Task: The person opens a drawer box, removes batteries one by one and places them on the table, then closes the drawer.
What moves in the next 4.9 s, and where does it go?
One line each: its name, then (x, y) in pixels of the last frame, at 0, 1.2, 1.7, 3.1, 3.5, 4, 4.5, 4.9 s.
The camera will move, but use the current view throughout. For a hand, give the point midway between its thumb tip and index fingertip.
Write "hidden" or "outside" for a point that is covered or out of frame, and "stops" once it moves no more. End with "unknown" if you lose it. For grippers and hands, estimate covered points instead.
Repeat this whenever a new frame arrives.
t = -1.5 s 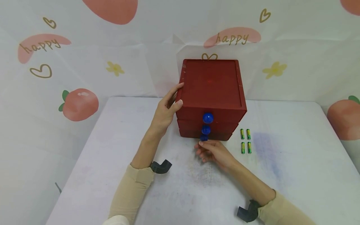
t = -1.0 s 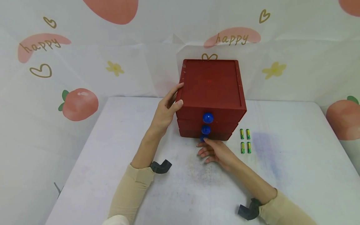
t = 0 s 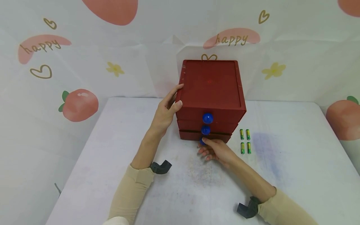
red drawer with blue knob: (205, 136) (205, 144) (206, 148) (205, 153) stops
right hand: (199, 144) (199, 163) (199, 169) (199, 180) (199, 181) (195, 194) (194, 196) (193, 190)

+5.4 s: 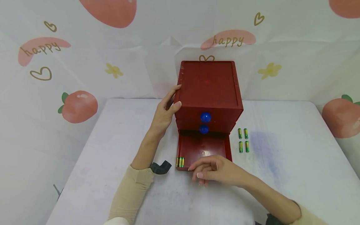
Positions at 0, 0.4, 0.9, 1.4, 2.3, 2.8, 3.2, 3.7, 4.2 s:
right hand: (192, 175) (191, 163) (187, 158) (185, 158) (184, 162) (184, 162) (181, 162) (181, 165) (182, 168)

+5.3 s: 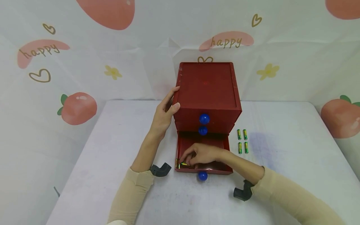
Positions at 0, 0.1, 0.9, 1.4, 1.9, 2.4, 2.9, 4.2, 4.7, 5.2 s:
green and yellow battery: (184, 164) (184, 163) (188, 158) (190, 156) (197, 152) (207, 151) (217, 150) (237, 155) (241, 158) (242, 160)
right hand: (183, 165) (183, 163) (185, 159) (188, 158) (195, 153) (206, 152) (216, 152) (237, 157) (240, 160) (241, 163)

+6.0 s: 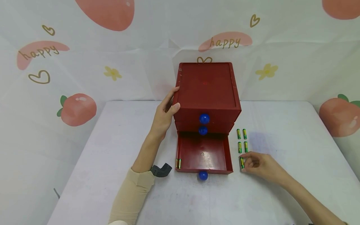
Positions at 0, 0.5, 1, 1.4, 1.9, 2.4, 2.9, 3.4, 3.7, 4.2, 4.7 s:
right hand: (241, 166) (241, 166) (242, 165) (242, 163) (236, 156) (213, 158) (196, 160) (189, 160) (186, 160) (183, 161) (181, 163)

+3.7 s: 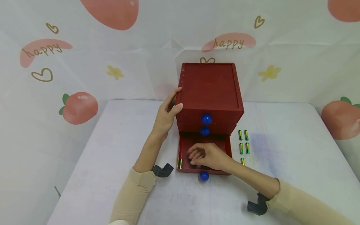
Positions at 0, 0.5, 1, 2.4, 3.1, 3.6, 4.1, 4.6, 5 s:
green and yellow battery: (180, 164) (180, 164) (180, 164) (180, 163) (182, 158) (182, 158) (184, 156) (188, 155) (194, 154)
right hand: (188, 160) (184, 161) (182, 163) (179, 166) (181, 160) (180, 161) (181, 158) (185, 157) (192, 157)

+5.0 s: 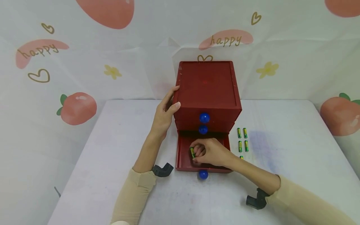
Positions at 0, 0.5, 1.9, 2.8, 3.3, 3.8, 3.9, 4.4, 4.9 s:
green and yellow battery: (192, 153) (206, 150) (234, 155) (249, 158) (250, 160) stops
right hand: (191, 156) (205, 154) (234, 158) (249, 162) (250, 164) (248, 165) (248, 165) (248, 164) (251, 162)

